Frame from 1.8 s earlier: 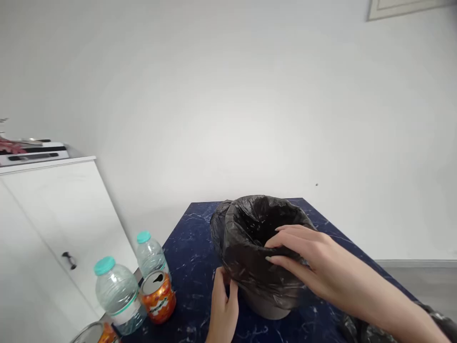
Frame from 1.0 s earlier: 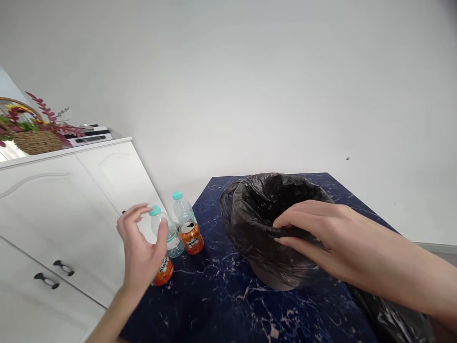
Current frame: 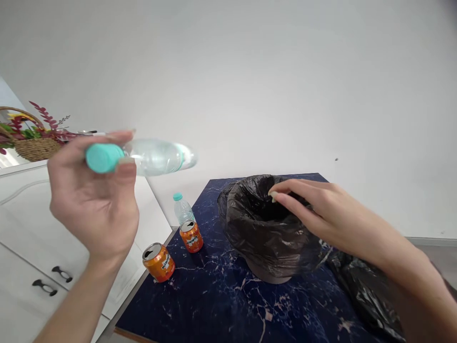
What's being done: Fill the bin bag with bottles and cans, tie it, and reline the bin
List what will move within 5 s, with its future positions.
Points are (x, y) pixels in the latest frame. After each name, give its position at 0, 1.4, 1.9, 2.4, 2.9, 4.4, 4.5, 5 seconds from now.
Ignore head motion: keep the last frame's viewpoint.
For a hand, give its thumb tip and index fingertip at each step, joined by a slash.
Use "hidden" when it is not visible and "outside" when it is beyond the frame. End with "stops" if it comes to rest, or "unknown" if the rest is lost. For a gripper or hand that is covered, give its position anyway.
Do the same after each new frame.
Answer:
clear plastic bottle with teal cap: (146, 157) (283, 206) stops
clear plastic bottle with teal cap: (184, 212) (184, 212) (184, 212) (185, 213) (249, 140) (262, 201) stops
left hand: (145, 165)/(115, 139) (279, 184)/(275, 182) (214, 171)/(214, 169) (185, 196)/(186, 192) (237, 128)/(230, 77) (251, 171)/(256, 176) (244, 168)/(253, 174) (214, 196)/(210, 193)
right hand: (277, 197)/(269, 197) (292, 165)/(284, 182) (277, 184)/(265, 180) (280, 189)/(267, 185) (297, 167)/(291, 163) (278, 172)/(273, 187) (279, 172)/(274, 187) (277, 177)/(272, 180)

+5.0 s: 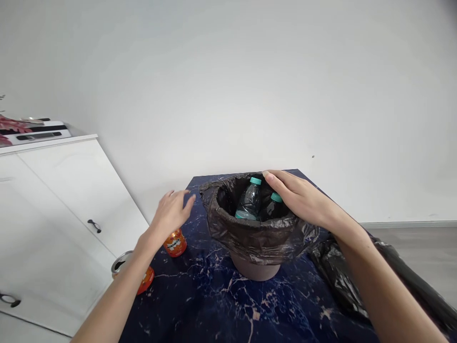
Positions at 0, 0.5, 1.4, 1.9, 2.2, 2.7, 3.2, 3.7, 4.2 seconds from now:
orange soda can: (175, 243) (178, 213) (267, 197) (262, 215) stops
orange soda can: (139, 276) (139, 276) (139, 276) (139, 276) (139, 276) (134, 270) (218, 155) (248, 192) (246, 192)
left hand: (197, 196)/(193, 193) (178, 214)/(173, 194) (270, 207)/(279, 190) (172, 210)/(152, 203) (154, 245)/(122, 238) (148, 256)/(123, 251) (232, 172)/(194, 119) (245, 175)/(231, 148) (201, 172)/(205, 181)
right hand: (265, 174)/(259, 178) (268, 172)/(260, 184) (294, 149)/(276, 168) (303, 151)/(284, 155) (298, 160)/(284, 155) (279, 180)/(265, 172) (281, 174)/(275, 156) (293, 165)/(285, 147) (282, 171)/(277, 184)

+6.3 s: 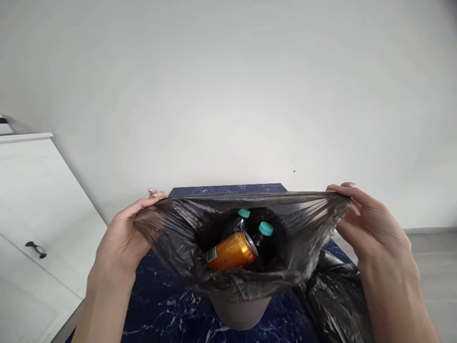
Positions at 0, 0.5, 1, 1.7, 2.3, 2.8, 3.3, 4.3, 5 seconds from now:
black bin bag: (241, 243) (248, 243) (251, 244) (244, 242) (233, 251) (226, 251) (230, 252) (219, 247) (228, 254)
left hand: (158, 203)/(153, 192) (175, 205)/(178, 202) (204, 236)/(214, 201) (175, 189)/(179, 197) (196, 211)/(208, 231) (203, 227)/(206, 258) (197, 231)/(218, 224) (198, 224)/(220, 217) (205, 257)/(226, 259)
right hand: (330, 190)/(347, 187) (301, 201)/(302, 198) unknown

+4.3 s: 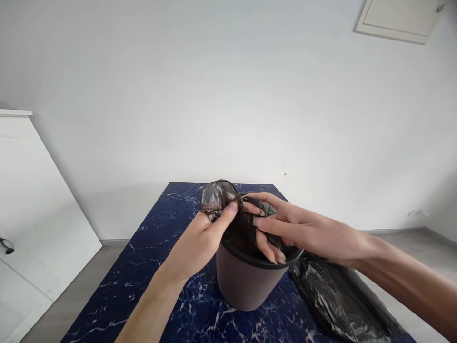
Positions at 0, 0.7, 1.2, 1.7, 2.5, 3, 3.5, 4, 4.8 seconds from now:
black bin bag: (248, 226) (256, 232) (270, 267) (261, 231) (254, 247) (256, 247) (244, 251) (243, 250) (235, 249)
left hand: (239, 203)/(252, 200) (250, 228)/(271, 227) (279, 269)/(292, 257) (261, 237)/(242, 199) (228, 220)/(241, 235) (250, 248)/(253, 241) (247, 212)/(246, 218) (234, 206)/(225, 218) (210, 196)/(203, 207)
right hand: (253, 220)/(241, 202) (256, 212)/(261, 219) unknown

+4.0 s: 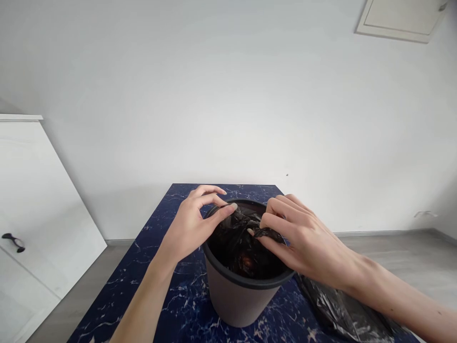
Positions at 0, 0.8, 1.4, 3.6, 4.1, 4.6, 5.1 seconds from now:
black bin bag: (245, 246) (238, 245) (230, 250) (303, 229) stops
folded black bin bag: (343, 314) (343, 314) (343, 314) (343, 314) (343, 314) (343, 297) hidden
small brown plastic bin: (246, 276) (246, 276) (246, 276) (250, 258) (252, 258) (248, 240) (222, 226)
left hand: (236, 205)/(228, 217) (214, 196)/(207, 207) (217, 208)/(214, 210) (243, 282)/(231, 273) (248, 282)/(235, 272) (257, 244)/(245, 244) (239, 221)/(230, 224)
right hand: (262, 230)/(270, 240) (275, 236)/(288, 244) (246, 234)/(249, 236) (310, 218)/(311, 225) (334, 253)/(339, 255) (328, 256)/(328, 256) (302, 211)/(304, 214)

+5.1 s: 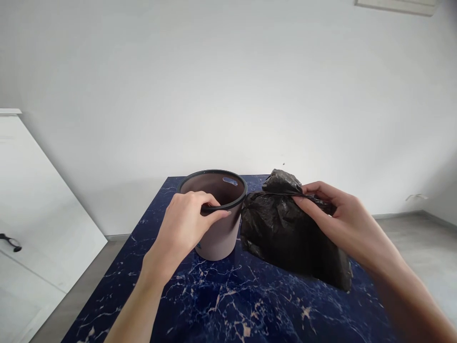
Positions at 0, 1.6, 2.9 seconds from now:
folded black bin bag: hidden (288, 232) (231, 244)
small brown plastic bin: (214, 215) (213, 194) (213, 194)
left hand: (231, 209)/(223, 214) (243, 200)/(245, 211) (192, 161)/(194, 177)
right hand: (295, 196)/(298, 200) (293, 213)/(293, 213) (260, 263)/(275, 274)

